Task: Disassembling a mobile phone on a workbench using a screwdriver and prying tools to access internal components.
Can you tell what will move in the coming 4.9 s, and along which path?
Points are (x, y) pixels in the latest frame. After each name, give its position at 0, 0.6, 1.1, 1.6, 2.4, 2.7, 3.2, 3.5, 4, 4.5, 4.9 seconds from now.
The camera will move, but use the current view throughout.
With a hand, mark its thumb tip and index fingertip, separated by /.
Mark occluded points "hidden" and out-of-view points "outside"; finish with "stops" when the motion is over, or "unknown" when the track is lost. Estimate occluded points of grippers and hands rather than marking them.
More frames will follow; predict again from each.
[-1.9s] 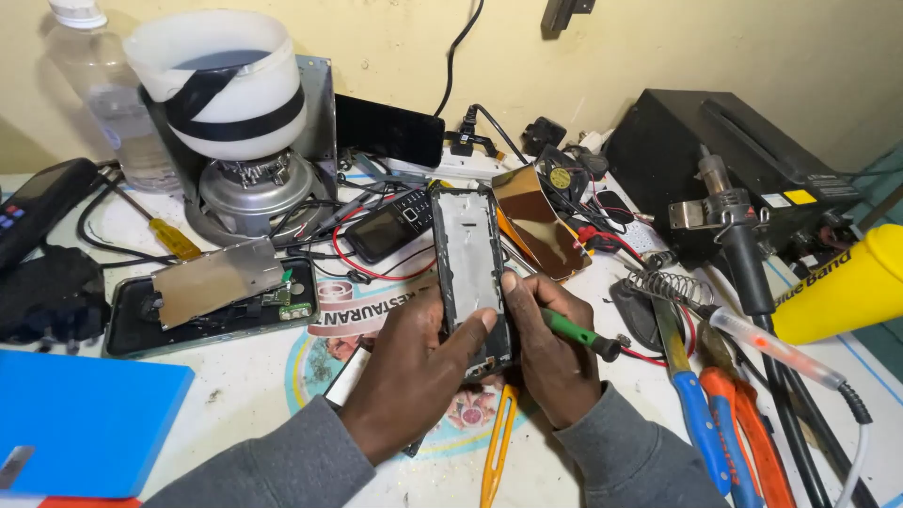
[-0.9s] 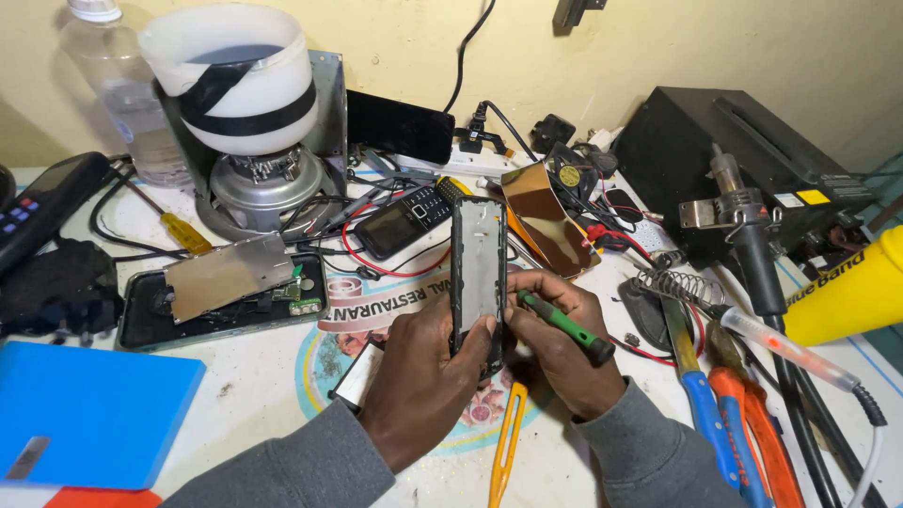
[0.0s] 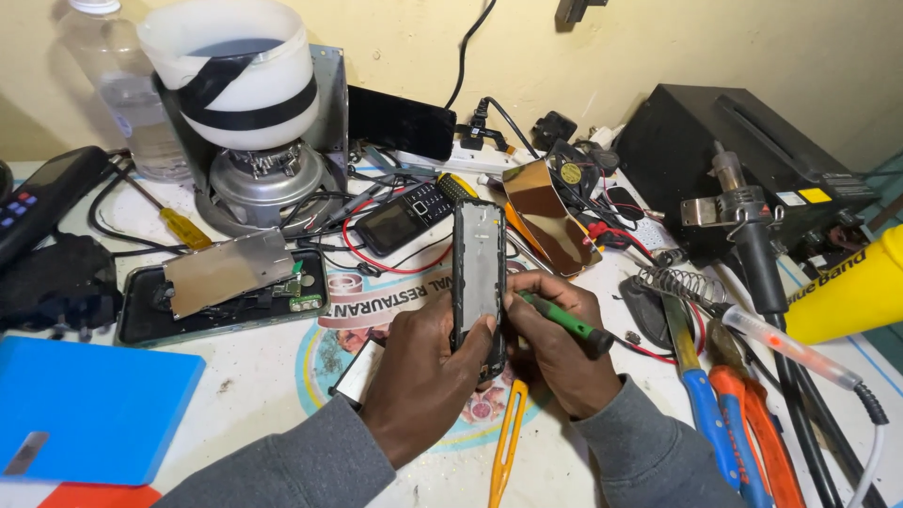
black phone frame with grey metal plate: (480, 286) (487, 288) (476, 283) (478, 283) (469, 277) (466, 278) (468, 277) (461, 277) (454, 269) stops
green-handled precision screwdriver: (559, 317) (579, 308) (571, 314) (575, 312) (563, 318) (566, 322) (565, 322) (546, 326) (538, 324) (579, 316) (570, 323)
left hand: (489, 313)/(498, 320) (499, 319)/(510, 326) (488, 310)/(506, 301) (489, 311)/(501, 320) (484, 307)/(496, 304) (482, 304)/(497, 313) (484, 305)/(493, 304) (475, 302)/(495, 298) (471, 294)/(489, 309) (470, 292)/(485, 288) (471, 292)/(488, 294)
right hand: (507, 296)/(497, 296) (519, 271)/(510, 311) (514, 296)/(492, 292) (513, 299)/(496, 293) (498, 295)/(497, 306) (503, 290)/(497, 308) (501, 287)/(500, 308) (488, 312)/(484, 300) (494, 322)/(477, 289) (531, 287)/(509, 282) (504, 284)/(495, 304)

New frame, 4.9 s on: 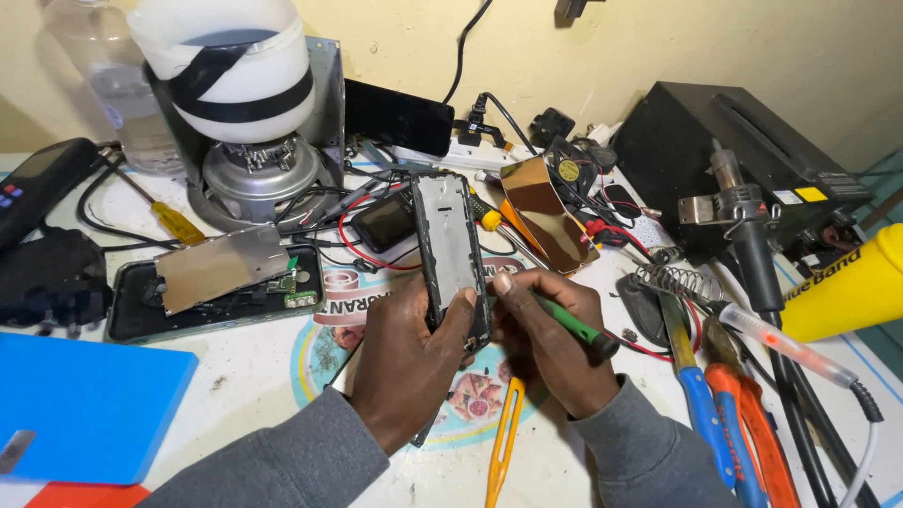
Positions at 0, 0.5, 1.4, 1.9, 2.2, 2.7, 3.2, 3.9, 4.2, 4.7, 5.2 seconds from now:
black phone frame with grey metal plate: (450, 262) (441, 256) (449, 265) (441, 256) (443, 255) (441, 253) (432, 244) (436, 241) (428, 217) (458, 239) (493, 294)
green-handled precision screwdriver: (569, 320) (541, 328) (537, 326) (552, 317) (544, 322) (547, 321) (557, 323) (576, 313) (601, 314) (620, 301) (636, 297)
left hand: (469, 288)/(486, 291) (463, 287)/(475, 280) (469, 288)/(495, 293) (461, 284)/(471, 274) (460, 284)/(478, 270) (461, 280)/(474, 261) (459, 275)/(466, 258) (460, 267)/(475, 249) (461, 259)/(434, 309) (425, 240)/(405, 213) (459, 248)/(526, 275)
right hand: (503, 281)/(494, 301) (488, 304)/(477, 297) (481, 310)/(476, 303) (493, 293)/(479, 294) (478, 315)/(473, 299) (495, 320)/(476, 293) (497, 307)/(491, 286) (535, 281)/(549, 278) (536, 279)/(526, 270) (545, 258)/(533, 271) (574, 238)/(549, 240)

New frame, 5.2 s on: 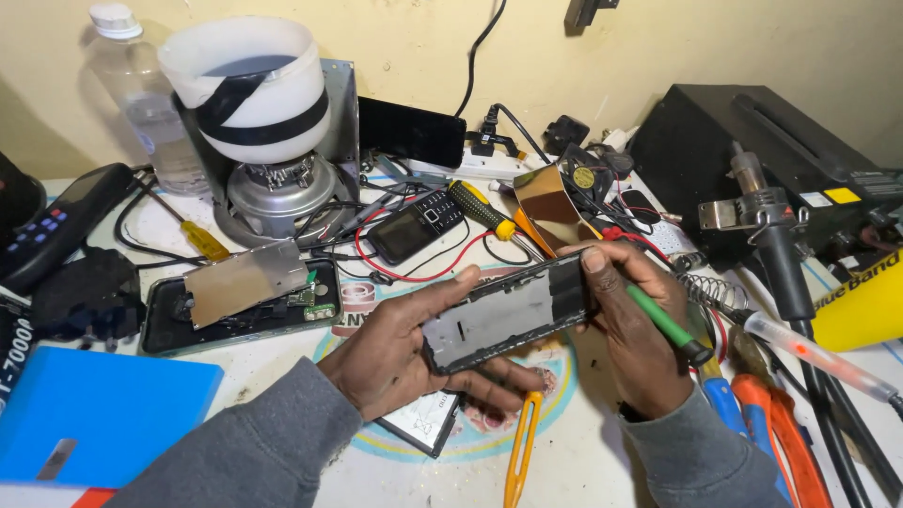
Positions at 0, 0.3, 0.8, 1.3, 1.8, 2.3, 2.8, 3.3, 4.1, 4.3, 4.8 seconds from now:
black phone frame with grey metal plate: (509, 312) (508, 300) (492, 295) (455, 256) (447, 262) (444, 273) (444, 279) (445, 280) (444, 264) (450, 264) (453, 260)
green-handled precision screwdriver: (656, 315) (667, 313) (611, 322) (593, 339) (599, 331) (587, 337) (596, 341) (595, 345) (577, 336) (573, 347) (567, 339)
left hand: (473, 268)/(542, 292) (471, 291)/(542, 292) (450, 292)/(524, 290) (406, 225)/(499, 246) (493, 306)/(439, 338) (498, 317)/(507, 322) (500, 324)/(484, 300) (499, 319)/(502, 305) (463, 306)/(439, 356) (467, 309)/(434, 361) (465, 306)/(434, 350)
right hand: (590, 255)/(565, 256) (602, 254)/(576, 267) (541, 282)/(540, 288) (526, 289)/(514, 301) (532, 292)/(527, 291) (518, 317)/(518, 306) (528, 296)/(517, 321) (526, 302)/(523, 324) (517, 316)/(515, 301) (503, 332)/(513, 325) (501, 333)/(509, 326)

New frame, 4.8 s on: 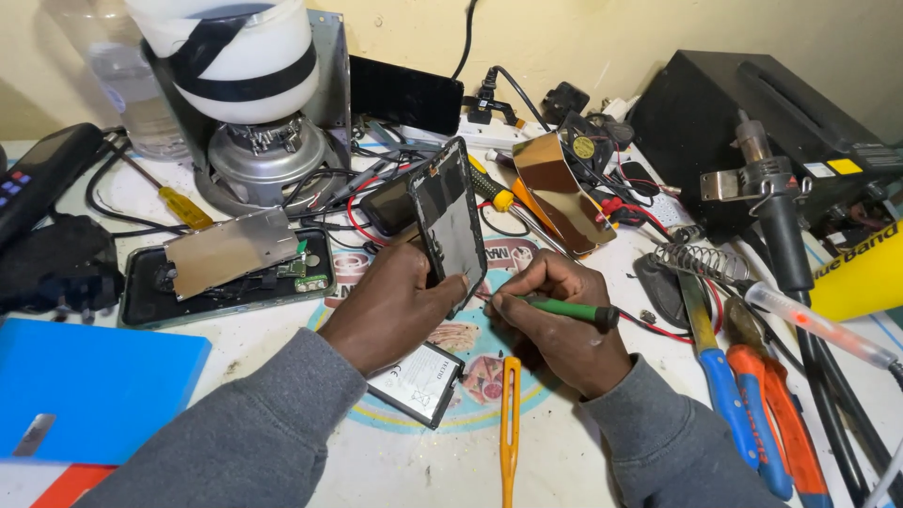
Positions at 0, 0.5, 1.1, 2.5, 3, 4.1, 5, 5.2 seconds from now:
green-handled precision screwdriver: (563, 308) (558, 312) (555, 313) (552, 316) (546, 324) (532, 322) (540, 320) (541, 319)
left hand: (459, 274)/(428, 319) (455, 276)/(428, 316) (455, 276)/(431, 314) (461, 273)/(435, 309) (463, 269)/(423, 310) (466, 276)/(423, 298) stops
right hand: (496, 302)/(504, 295) (494, 310)/(505, 308) (493, 308)/(505, 305) (496, 305)/(505, 303) (490, 317)/(499, 319) (492, 293)/(511, 311) (492, 296)/(504, 308) (492, 295)/(503, 307)

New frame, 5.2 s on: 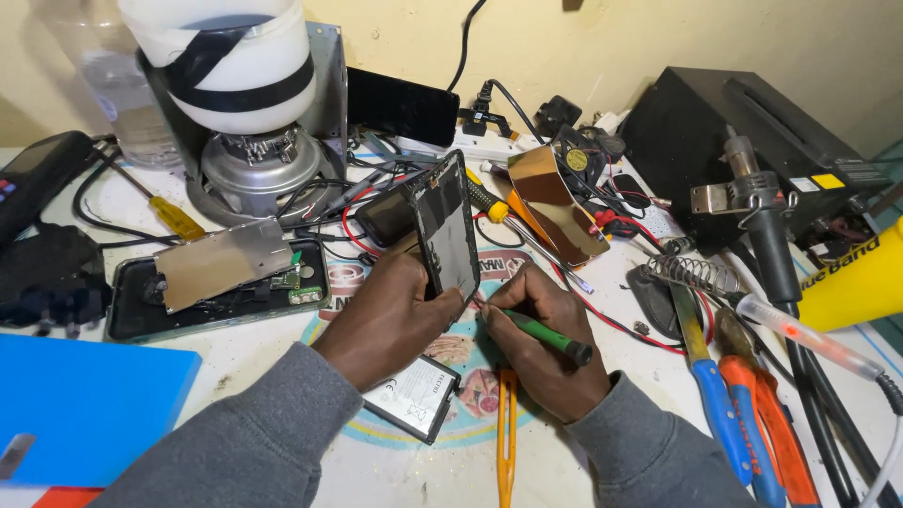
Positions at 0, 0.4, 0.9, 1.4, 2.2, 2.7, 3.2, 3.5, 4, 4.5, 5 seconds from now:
left hand: (461, 294)/(414, 309) (461, 296)/(412, 308) (458, 286)/(426, 326) (453, 287)/(427, 328) (459, 288)/(429, 329) (450, 288)/(423, 328) (455, 283)/(432, 326) (447, 292)/(442, 320) (449, 293)/(443, 320) (461, 286)/(443, 327) (464, 285)/(442, 333)
right hand: (490, 307)/(501, 319) (484, 320)/(500, 333) (477, 333)/(483, 331) (487, 322)/(495, 321) (484, 321)/(492, 317) (484, 327)/(492, 325) (476, 333)/(482, 332) (482, 328)/(488, 327) (492, 317)/(501, 321) (491, 315)/(498, 319) (493, 303)/(501, 306)

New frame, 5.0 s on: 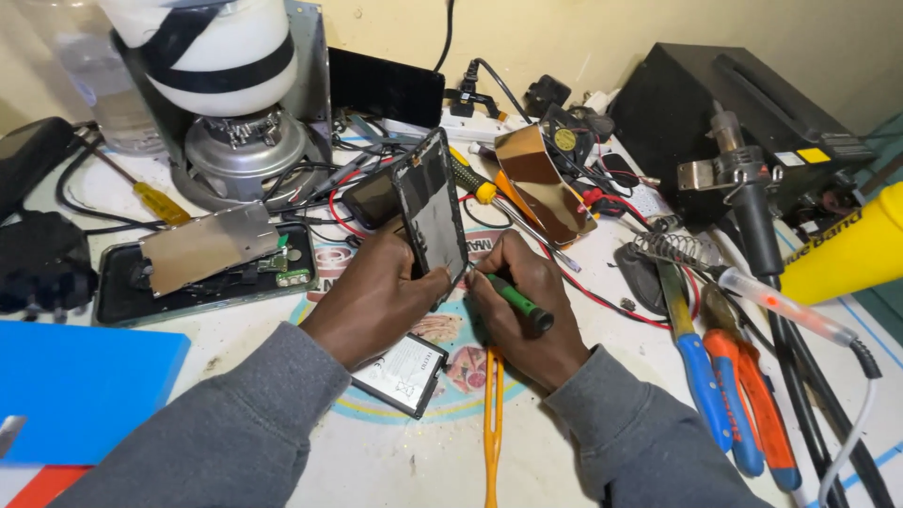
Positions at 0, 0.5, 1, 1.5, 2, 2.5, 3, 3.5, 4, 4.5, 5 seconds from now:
black phone frame with grey metal plate: (429, 220) (417, 205) (413, 230) (406, 222) (408, 223) (395, 219) (402, 222) (384, 227) (423, 268) (425, 273) (390, 223)
green-handled precision screwdriver: (515, 299) (581, 274) (568, 280) (560, 282) (556, 280) (552, 282) (581, 284) (565, 295) (571, 294) (561, 299) (591, 275)
left hand: (447, 260)/(426, 307) (471, 262)/(422, 327) (478, 274)/(485, 273) (471, 266)/(472, 261) (470, 265)/(455, 249) (460, 259)/(456, 261) (470, 256)/(476, 291) (449, 258)/(396, 335) (459, 302)/(481, 262) (438, 313)/(485, 268) (457, 259)/(403, 333)
right hand: (477, 277)/(485, 280) (510, 233)/(502, 253) (495, 267)/(500, 256) (494, 269)/(491, 249) (490, 259)/(494, 252) (491, 267)/(482, 236) (505, 246)/(498, 249) (489, 264)/(481, 274) (491, 270)/(499, 287) (505, 272)/(514, 297) (537, 249)/(540, 260)

